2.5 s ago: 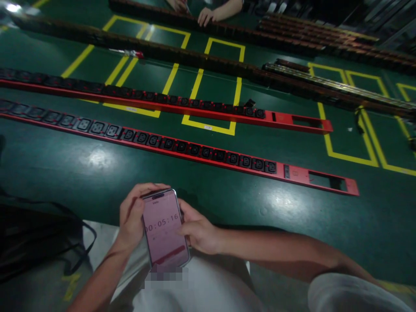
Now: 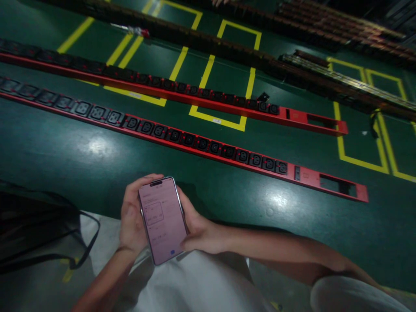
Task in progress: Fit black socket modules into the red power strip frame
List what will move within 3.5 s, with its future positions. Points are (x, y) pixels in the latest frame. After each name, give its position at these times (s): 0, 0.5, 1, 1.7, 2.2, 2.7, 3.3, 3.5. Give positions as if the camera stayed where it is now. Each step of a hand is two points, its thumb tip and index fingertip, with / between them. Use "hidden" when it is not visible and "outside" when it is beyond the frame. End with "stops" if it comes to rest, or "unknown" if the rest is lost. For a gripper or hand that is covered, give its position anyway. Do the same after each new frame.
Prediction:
smartphone: (164, 220) (173, 229) (173, 227) (173, 227) (172, 225) (171, 225) (172, 226) (168, 226)
left hand: (127, 204)/(151, 182) (142, 218)/(166, 188) (145, 211)/(162, 185) (145, 207)/(164, 186) (147, 204)/(165, 185) (146, 204)/(164, 185) (142, 201)/(162, 183) (145, 217)/(140, 183)
right hand: (175, 255)/(171, 184) (183, 207)/(166, 216) (174, 235)/(166, 198) (178, 213)/(167, 201) (179, 210)/(166, 201) (177, 209)/(165, 201) (177, 208)/(166, 202) (182, 212)/(164, 204)

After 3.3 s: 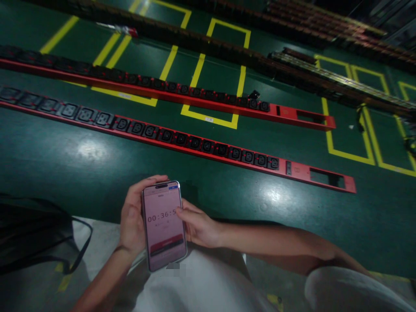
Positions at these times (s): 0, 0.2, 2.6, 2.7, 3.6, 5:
red power strip frame with black sockets: (136, 128) (136, 128) (136, 128) (136, 128) (136, 128) (175, 148)
left hand: (132, 202)/(154, 183) (137, 218)/(131, 184) unknown
right hand: (170, 208)/(159, 203) (175, 211)/(158, 204) (171, 235)/(152, 224) (170, 234)/(150, 224) (179, 238)/(171, 226) (262, 184)/(268, 163)

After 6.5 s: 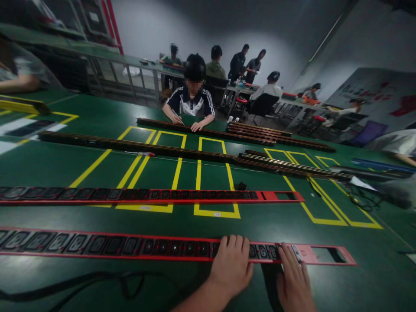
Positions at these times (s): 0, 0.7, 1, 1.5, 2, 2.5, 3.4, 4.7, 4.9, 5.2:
red power strip frame with black sockets: (161, 248) (156, 245) (176, 244) (183, 246) stops
left hand: (254, 263)/(246, 240) (246, 261)/(244, 239) (245, 262)/(243, 241) stops
right hand: (282, 274)/(280, 250) (281, 276)/(281, 251) (278, 278)/(277, 250) (275, 278)/(276, 250) (274, 280)/(272, 251) (273, 276)/(268, 251) (264, 273)/(264, 247) (264, 273)/(262, 251) unknown

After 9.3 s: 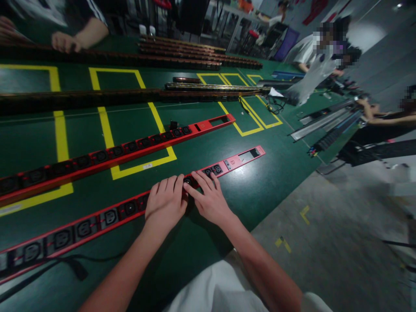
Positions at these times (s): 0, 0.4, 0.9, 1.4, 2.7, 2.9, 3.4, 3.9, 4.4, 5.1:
right hand: (196, 196)/(184, 185) (196, 195)/(184, 185) (196, 195)/(183, 185) (196, 195)/(184, 184) (196, 195)/(184, 184) (196, 195)/(184, 185) (190, 200)/(180, 183) (191, 201)/(175, 185) (191, 203)/(174, 192) (191, 204)/(175, 194)

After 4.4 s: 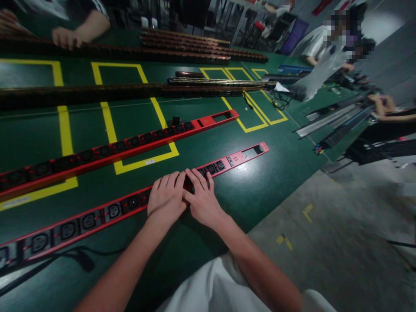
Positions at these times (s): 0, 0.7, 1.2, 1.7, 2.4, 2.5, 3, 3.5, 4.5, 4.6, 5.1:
red power strip frame with black sockets: (133, 203) (133, 203) (133, 203) (133, 202) (133, 202) (133, 202) (133, 202) (133, 202) (124, 203) stops
right hand: (193, 198)/(176, 187) (193, 199)/(178, 190) (192, 199)/(178, 190) (193, 200)/(178, 190) (193, 199)/(178, 190) (193, 199)/(178, 190) (194, 200)/(178, 189) (193, 199)/(178, 188) (206, 183)/(198, 169) (208, 181)/(200, 167) (207, 179)/(200, 169)

